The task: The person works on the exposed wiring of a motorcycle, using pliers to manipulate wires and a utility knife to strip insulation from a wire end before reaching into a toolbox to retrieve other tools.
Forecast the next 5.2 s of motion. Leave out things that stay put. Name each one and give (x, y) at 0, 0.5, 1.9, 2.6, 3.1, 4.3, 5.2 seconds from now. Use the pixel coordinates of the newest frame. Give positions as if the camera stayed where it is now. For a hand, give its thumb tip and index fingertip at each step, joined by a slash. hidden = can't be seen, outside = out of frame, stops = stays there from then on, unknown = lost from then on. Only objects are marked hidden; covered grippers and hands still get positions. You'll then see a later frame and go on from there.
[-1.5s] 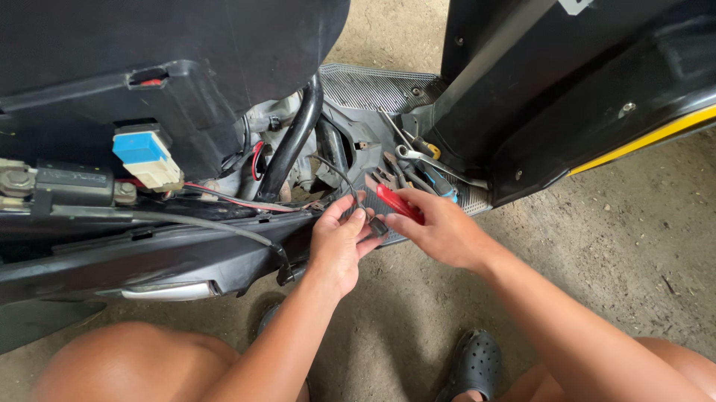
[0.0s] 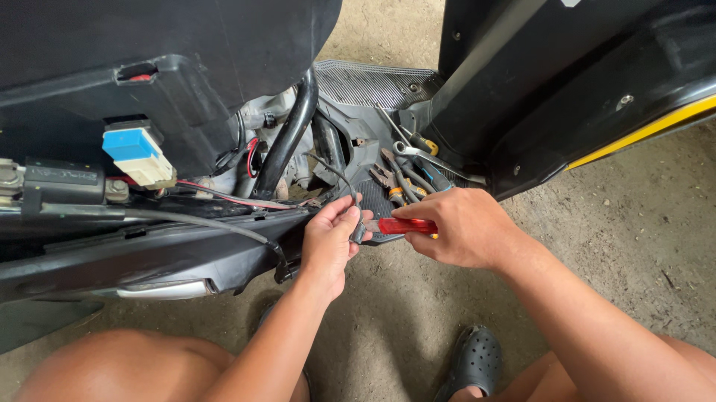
red utility knife: (403, 226) (402, 219) (384, 212) (380, 209) (380, 199) (372, 201) (385, 202)
left hand: (355, 209)/(359, 198) (362, 210)/(359, 206) (342, 204)/(340, 207) (338, 208)/(344, 205) (339, 206)/(344, 215) (356, 215)/(353, 205) (357, 211)/(358, 213)
right hand: (416, 240)/(396, 212) (410, 231)/(394, 206) (397, 220)/(380, 203) (395, 219)/(374, 199) (396, 212)/(377, 193) (368, 218)/(371, 222) (362, 209)/(366, 220)

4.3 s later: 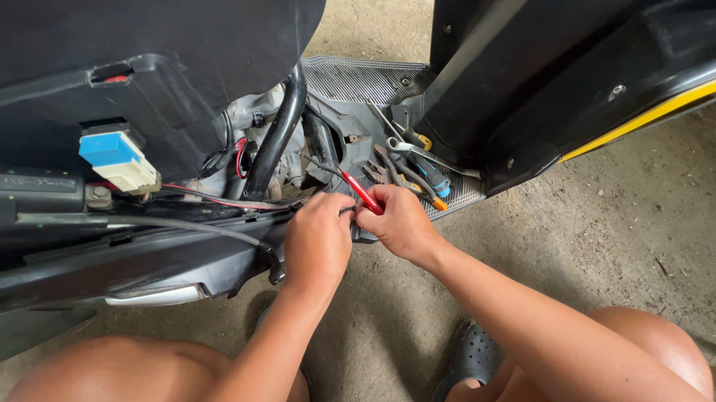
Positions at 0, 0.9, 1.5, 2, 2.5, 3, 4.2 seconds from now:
thin black wire with connector: (349, 188) (350, 192) (343, 192) (342, 191) (334, 185) (344, 184) (325, 183)
left hand: (348, 211)/(344, 201) (349, 206)/(351, 208) (347, 209)/(343, 209) (351, 214)/(343, 215) (344, 209)/(335, 209) (349, 197)/(347, 203) (317, 195)/(316, 194)
right hand: (360, 214)/(364, 218) (354, 204)/(358, 216) (355, 214)/(357, 222) (360, 215)/(359, 224) (355, 212)/(355, 218) (352, 202)/(355, 213) (363, 216)/(361, 194)

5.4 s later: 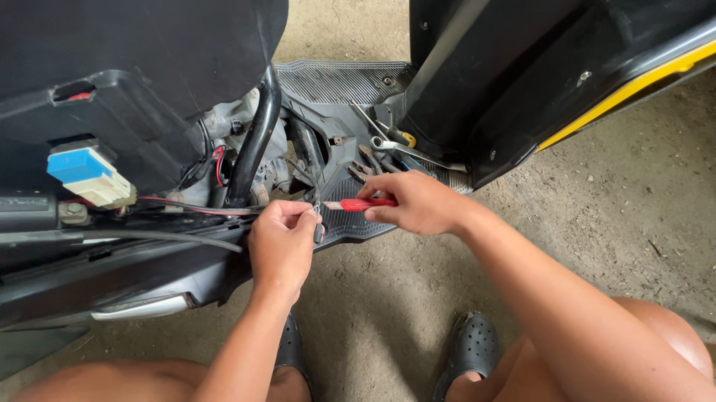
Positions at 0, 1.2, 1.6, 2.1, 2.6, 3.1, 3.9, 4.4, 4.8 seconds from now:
red utility knife: (364, 204) (353, 201) (364, 197) (352, 194) (365, 192) (354, 197) (381, 194) (381, 188) (378, 184)
thin black wire with connector: (317, 195) (325, 191) (330, 192) (323, 190) (333, 190) (331, 190) (338, 190) (357, 198) (355, 194)
left hand: (312, 212)/(310, 210) (337, 205)/(331, 212) (334, 202)/(331, 208) (338, 208)/(331, 210) (337, 205)/(334, 208) (338, 209)/(334, 213) (346, 200)/(338, 196) (340, 202)/(345, 174) (342, 193)/(349, 187)
right hand: (367, 217)/(361, 200) (341, 215)/(357, 221) (346, 209)/(351, 219) (345, 211)/(359, 208) (350, 204)/(354, 213) (349, 211)/(361, 211) (356, 205)/(365, 211) (365, 197)/(370, 203) (363, 195)/(368, 201)

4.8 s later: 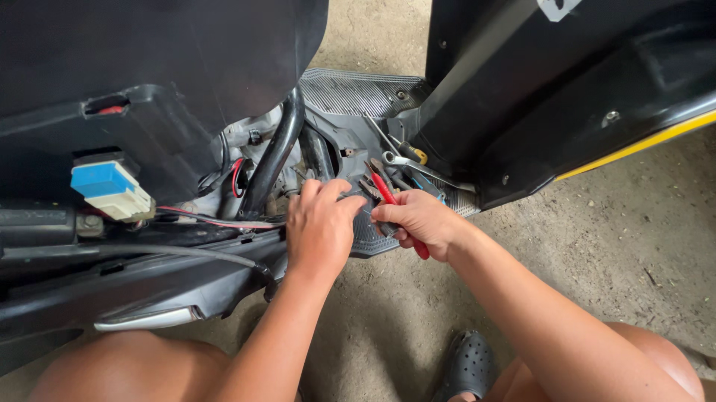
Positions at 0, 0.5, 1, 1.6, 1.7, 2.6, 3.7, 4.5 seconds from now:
red utility knife: (390, 201) (383, 204) (383, 205) (387, 209) (386, 210) (367, 199) stops
thin black wire with connector: (367, 210) (360, 213) (360, 210) (358, 209) (360, 210) (339, 198) (342, 193) (342, 192)
left hand: (354, 208)/(361, 203) (344, 202)/(351, 199) (349, 209)/(357, 199) (352, 207)/(353, 191) (352, 203)/(355, 189) (346, 218)/(320, 187) (347, 215)/(347, 212) (347, 213)/(351, 214)
right hand: (375, 210)/(379, 217) (367, 215)/(374, 224) (367, 217)/(372, 223) (369, 222)/(373, 226) (368, 224)/(372, 228) (343, 206)/(345, 213) (347, 191)/(353, 207) (347, 201)/(352, 208)

